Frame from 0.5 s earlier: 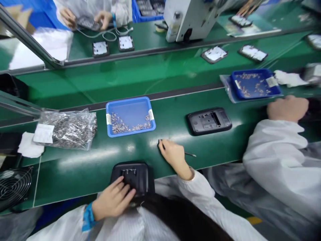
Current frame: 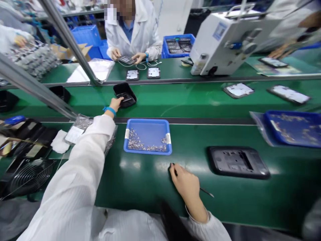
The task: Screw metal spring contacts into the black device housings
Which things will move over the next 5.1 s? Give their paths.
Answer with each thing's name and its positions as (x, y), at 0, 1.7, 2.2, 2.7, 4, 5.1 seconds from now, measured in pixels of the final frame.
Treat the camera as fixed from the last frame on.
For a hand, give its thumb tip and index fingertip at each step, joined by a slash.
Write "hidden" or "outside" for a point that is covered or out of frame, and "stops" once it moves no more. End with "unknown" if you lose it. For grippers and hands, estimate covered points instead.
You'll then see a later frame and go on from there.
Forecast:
black-handled screwdriver: (191, 181) hidden hidden hidden hidden (176, 181)
black device housing: (125, 95) (91, 113) (91, 113) (91, 113) hidden hidden
black device housing: (238, 162) hidden hidden hidden (158, 179) (161, 179)
left hand: (127, 94)/(120, 90) (161, 200)/(165, 186) (159, 202)/(163, 188) (161, 184)/(160, 183) (156, 173)/(156, 172) (161, 176)/(164, 158)

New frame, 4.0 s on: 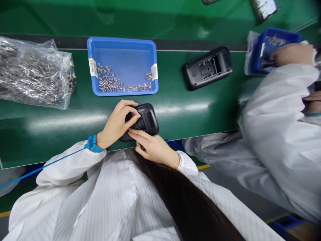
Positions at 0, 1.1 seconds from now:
left hand: (138, 116)/(137, 116) (143, 118)/(145, 100)

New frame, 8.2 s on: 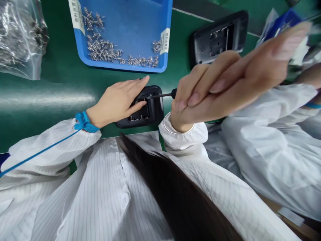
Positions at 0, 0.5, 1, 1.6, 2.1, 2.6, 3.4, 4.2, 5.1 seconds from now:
black-handled screwdriver: (196, 92) hidden hidden (164, 104) (166, 105) (162, 107) hidden (157, 128) (157, 128)
black device housing: (140, 107) (139, 107) (146, 110) outside hidden hidden hidden hidden hidden
black device housing: (219, 39) (219, 39) (219, 39) (219, 39) (219, 39) (219, 39) (182, 95) (132, 108) (128, 109)
left hand: (145, 104)/(149, 80) (143, 100)/(149, 79) (145, 123)/(151, 94) unknown

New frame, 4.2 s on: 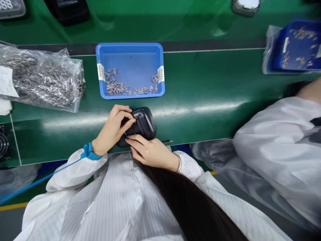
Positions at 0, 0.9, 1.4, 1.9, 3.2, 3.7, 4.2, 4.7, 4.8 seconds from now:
black-handled screwdriver: (165, 142) (165, 142) (165, 142) (173, 118) hidden (179, 126) (177, 122) stops
black device housing: (138, 126) (133, 128) (132, 129) (136, 128) (128, 129) (130, 144) (110, 68) outside outside
left hand: (133, 120)/(132, 120) (132, 122)/(132, 122) (135, 121)/(138, 106) (140, 122)/(144, 104) (138, 121)/(141, 100) (115, 149)/(120, 142) unknown
right hand: (132, 148)/(126, 140) (132, 149)/(126, 140) (133, 150)/(127, 141) (201, 97)/(167, 121) unknown

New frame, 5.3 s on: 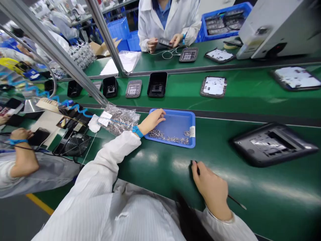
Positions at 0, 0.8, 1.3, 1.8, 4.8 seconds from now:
black device housing: (273, 145) (273, 139) (163, 180) (162, 175) (169, 168)
left hand: (164, 119)/(165, 116) (168, 151)/(162, 150) (160, 180)/(160, 180) (152, 184)/(154, 184) (166, 160)/(173, 148)
right hand: (193, 163)/(199, 171) (252, 152)/(258, 144) (157, 201)/(152, 186) (160, 188)/(159, 184) unknown

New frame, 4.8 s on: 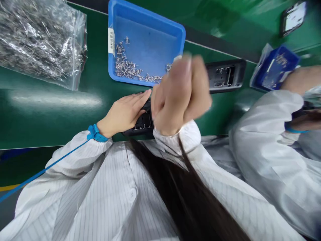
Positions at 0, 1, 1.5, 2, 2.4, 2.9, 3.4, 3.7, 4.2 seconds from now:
black-handled screwdriver: hidden (190, 141) (184, 119) (184, 116) (184, 115) (212, 104) (196, 116) (187, 124) (170, 137)
black device housing: (140, 117) (134, 113) (122, 135) (96, 30) outside stops
black device housing: (223, 76) (223, 76) (223, 76) (223, 76) (223, 76) (223, 76) (161, 123) (145, 115) (148, 115)
left hand: (145, 112)/(152, 95) (147, 111)/(152, 91) (130, 147)/(144, 141) unknown

